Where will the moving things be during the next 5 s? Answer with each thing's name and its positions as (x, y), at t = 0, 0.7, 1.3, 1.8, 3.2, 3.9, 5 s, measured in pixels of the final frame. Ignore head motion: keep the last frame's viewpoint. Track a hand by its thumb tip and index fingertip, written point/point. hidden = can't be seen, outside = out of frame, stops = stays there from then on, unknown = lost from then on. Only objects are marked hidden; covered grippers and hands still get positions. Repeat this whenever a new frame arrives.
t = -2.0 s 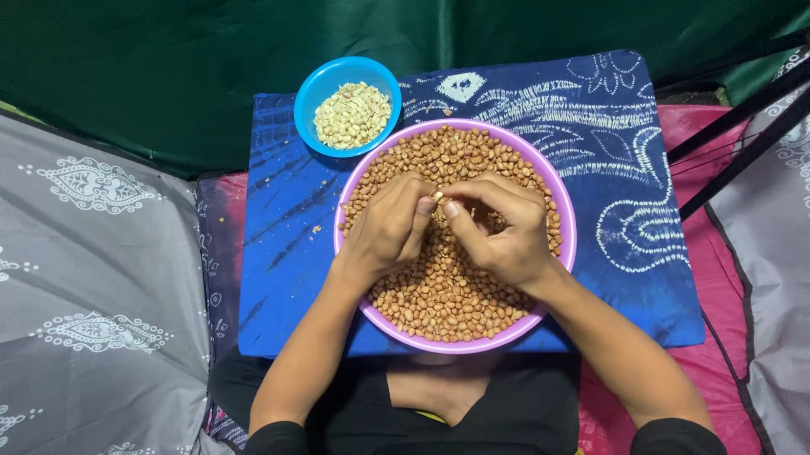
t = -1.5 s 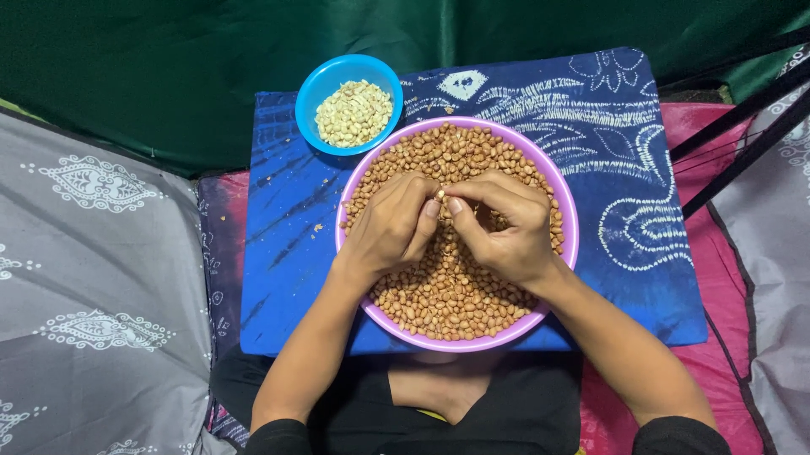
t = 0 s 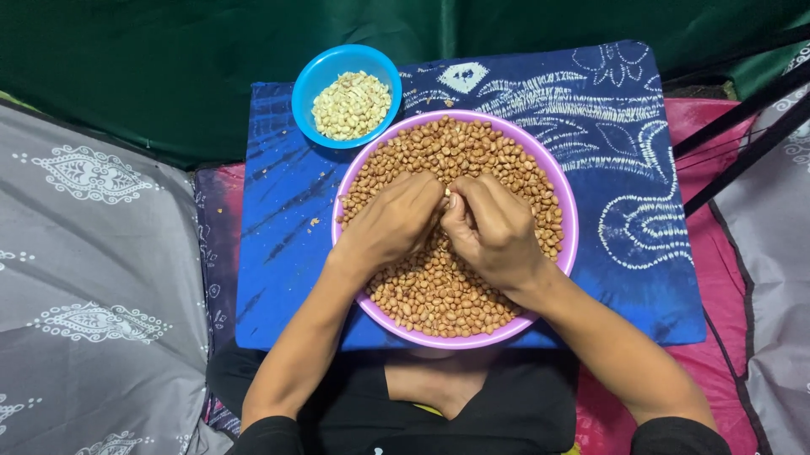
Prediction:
right hand: (462, 191)/(451, 190) (450, 202)/(437, 189) (448, 187)/(440, 188) (450, 197)/(446, 196) (447, 194)/(443, 189) (446, 197)/(440, 191) (441, 203)/(439, 193)

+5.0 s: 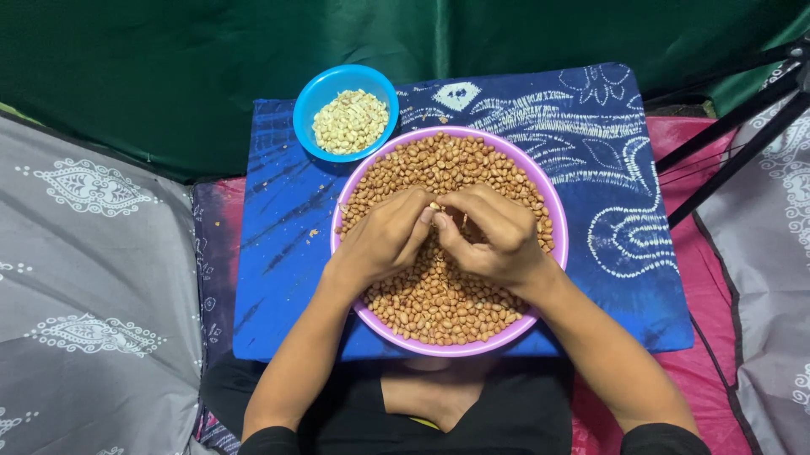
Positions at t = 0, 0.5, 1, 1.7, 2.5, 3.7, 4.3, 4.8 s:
left hand: (432, 211)/(437, 210) (428, 206)/(432, 205) (430, 204)/(424, 206) (429, 204)/(424, 208) (433, 205)/(433, 198) (428, 201)/(434, 187) (428, 202)/(426, 203) (428, 204)/(430, 204)
right hand: (441, 212)/(439, 203) (445, 197)/(439, 197) (449, 198)/(441, 200) (441, 200)/(441, 203) (458, 197)/(457, 213) (449, 197)/(437, 199) (446, 200)/(436, 195) (445, 205)/(437, 203)

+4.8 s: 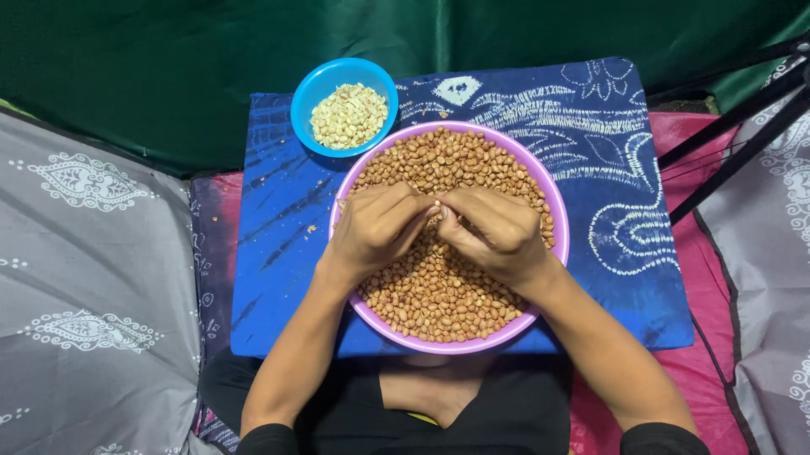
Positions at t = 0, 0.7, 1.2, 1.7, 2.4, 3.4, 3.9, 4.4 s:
right hand: (448, 204)/(439, 202) (448, 206)/(440, 203) (445, 205)/(439, 207) (442, 205)/(436, 203) (471, 189)/(467, 209) (448, 196)/(448, 195) (444, 204)/(442, 197) (443, 205)/(435, 201)

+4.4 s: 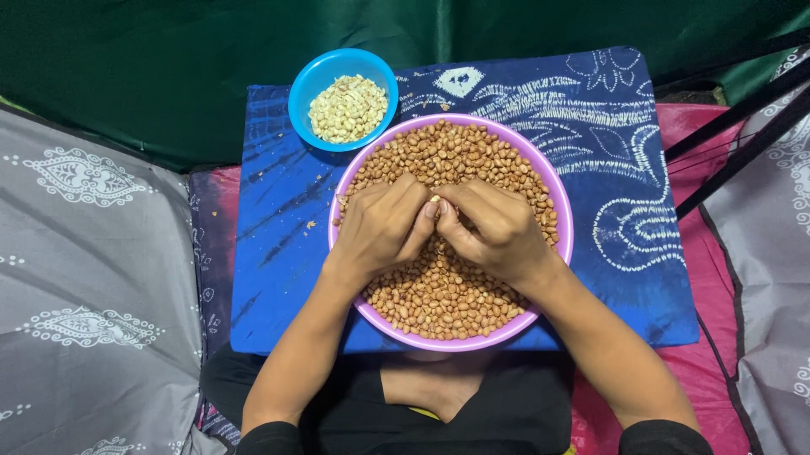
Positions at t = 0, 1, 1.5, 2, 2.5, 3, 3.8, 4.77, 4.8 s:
left hand: (434, 205)/(426, 204) (429, 210)/(418, 209) (429, 209)/(418, 210) (430, 210)/(423, 205) (428, 208)/(418, 212) (426, 201)/(420, 205) (432, 201)/(438, 190) (428, 198)/(428, 198) (428, 198)/(428, 199)

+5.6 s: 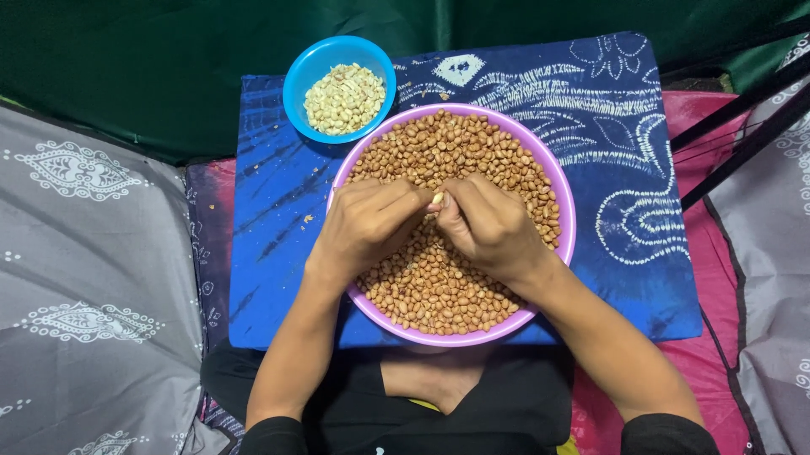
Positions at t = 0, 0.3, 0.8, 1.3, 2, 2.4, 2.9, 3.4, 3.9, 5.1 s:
left hand: (429, 198)/(425, 201) (428, 193)/(430, 190) (427, 192)/(427, 194) (428, 193)/(422, 199) (430, 202)/(430, 198) (428, 199)/(424, 198) (428, 197)/(424, 205) (424, 195)/(417, 201) (429, 194)/(423, 199) (429, 198)/(438, 190)
right hand: (449, 193)/(438, 192) (453, 192)/(435, 184) (444, 194)/(435, 192) (445, 193)/(436, 190) (455, 189)/(441, 191) (447, 196)/(440, 197) (449, 191)/(443, 194) (453, 189)/(448, 181) (448, 190)/(439, 189) (459, 181)/(458, 202)

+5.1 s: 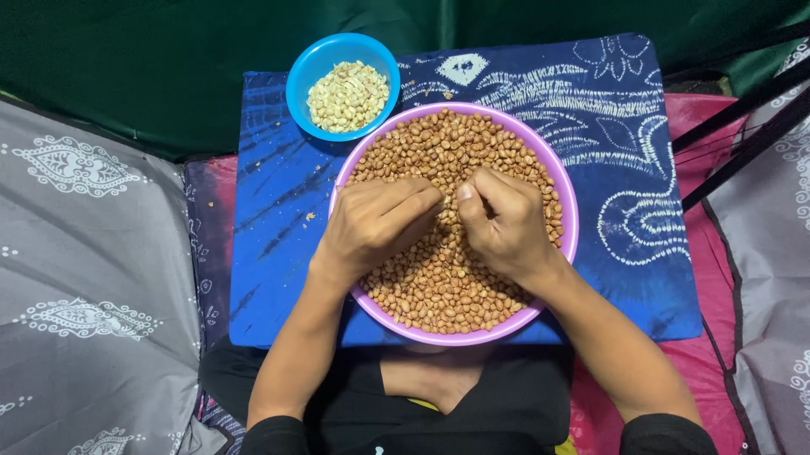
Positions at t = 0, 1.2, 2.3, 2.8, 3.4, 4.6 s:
peanut: hidden (444, 199) (448, 201) (445, 196) (447, 201) (376, 186)
left hand: (435, 200)/(444, 192) (430, 194)/(438, 190) (434, 197)/(443, 197) (433, 196)/(442, 193) (441, 204)/(442, 199) (369, 191)/(370, 186)
right hand: (465, 183)/(463, 204) (455, 192)/(445, 196) (462, 197)/(444, 197) (450, 195)/(444, 194) (459, 193)/(443, 190) (392, 191)/(372, 188)

